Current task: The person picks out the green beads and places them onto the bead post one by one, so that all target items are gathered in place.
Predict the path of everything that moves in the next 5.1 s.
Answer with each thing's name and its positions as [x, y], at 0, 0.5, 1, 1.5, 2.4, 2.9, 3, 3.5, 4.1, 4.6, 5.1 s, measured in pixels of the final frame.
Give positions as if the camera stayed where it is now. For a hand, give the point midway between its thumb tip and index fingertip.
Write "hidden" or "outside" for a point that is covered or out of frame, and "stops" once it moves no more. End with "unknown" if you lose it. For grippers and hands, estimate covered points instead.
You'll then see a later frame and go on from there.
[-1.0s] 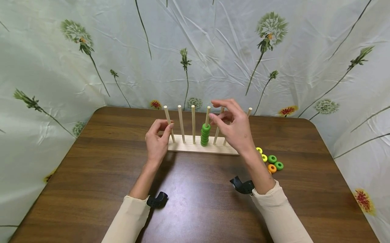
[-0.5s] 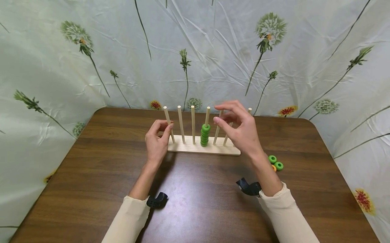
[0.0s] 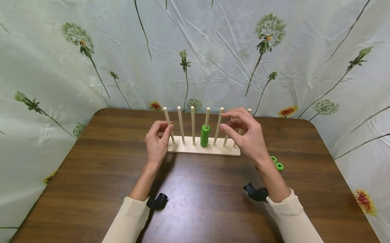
right hand: [221, 122] [229, 127] [232, 132] [237, 135] [246, 142] [252, 145] [253, 146] [260, 150] [267, 155] [270, 161] [272, 163]

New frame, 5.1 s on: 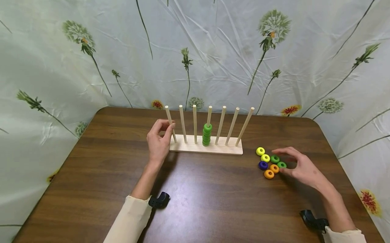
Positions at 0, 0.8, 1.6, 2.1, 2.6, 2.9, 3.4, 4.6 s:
green ring bead: [282, 165] [282, 165] [283, 161] [282, 153] [280, 149] [279, 147] [277, 144] [261, 138]
right hand: [275, 162] [277, 165] [278, 161] [279, 152] [277, 150] [277, 149] [275, 145] [260, 139]

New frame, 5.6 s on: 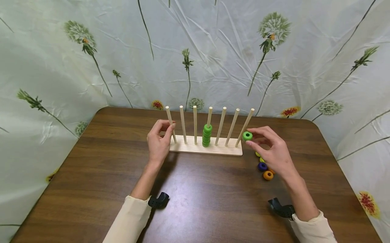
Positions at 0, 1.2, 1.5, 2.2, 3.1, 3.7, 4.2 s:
green ring bead: [247, 136] [238, 132] [236, 131] [228, 127] [219, 120] [217, 115] [215, 110]
right hand: [247, 138] [237, 135] [235, 133] [227, 129] [218, 122] [216, 117] [213, 111]

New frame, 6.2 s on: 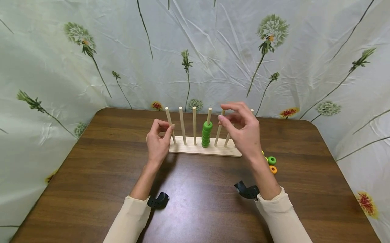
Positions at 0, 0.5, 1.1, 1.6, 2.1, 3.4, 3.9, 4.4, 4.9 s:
right hand: [219, 113] [226, 122] [231, 131] [237, 134] [241, 138] [250, 145] [254, 149] [259, 152] [266, 156]

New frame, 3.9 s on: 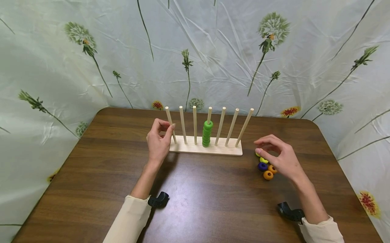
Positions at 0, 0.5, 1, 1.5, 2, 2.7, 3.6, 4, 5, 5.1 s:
green ring bead: [273, 159] [273, 159] [273, 159] [273, 159] [273, 159] [273, 159] [271, 152] [269, 148] [261, 142] [259, 141]
right hand: [254, 148] [259, 151] [267, 156] [272, 159] [272, 160] [270, 160] [268, 153] [266, 149] [259, 144] [258, 144]

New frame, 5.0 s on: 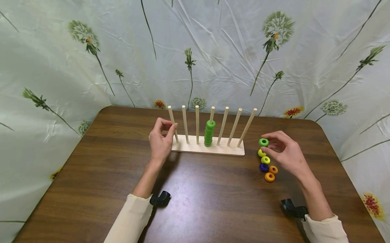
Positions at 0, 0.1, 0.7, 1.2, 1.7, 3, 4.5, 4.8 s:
green ring bead: [264, 142] [262, 142] [256, 139] [250, 139] [244, 139] [230, 134] [221, 123] [219, 121]
right hand: [262, 144] [261, 144] [255, 141] [249, 141] [243, 142] [229, 137] [220, 126] [219, 124]

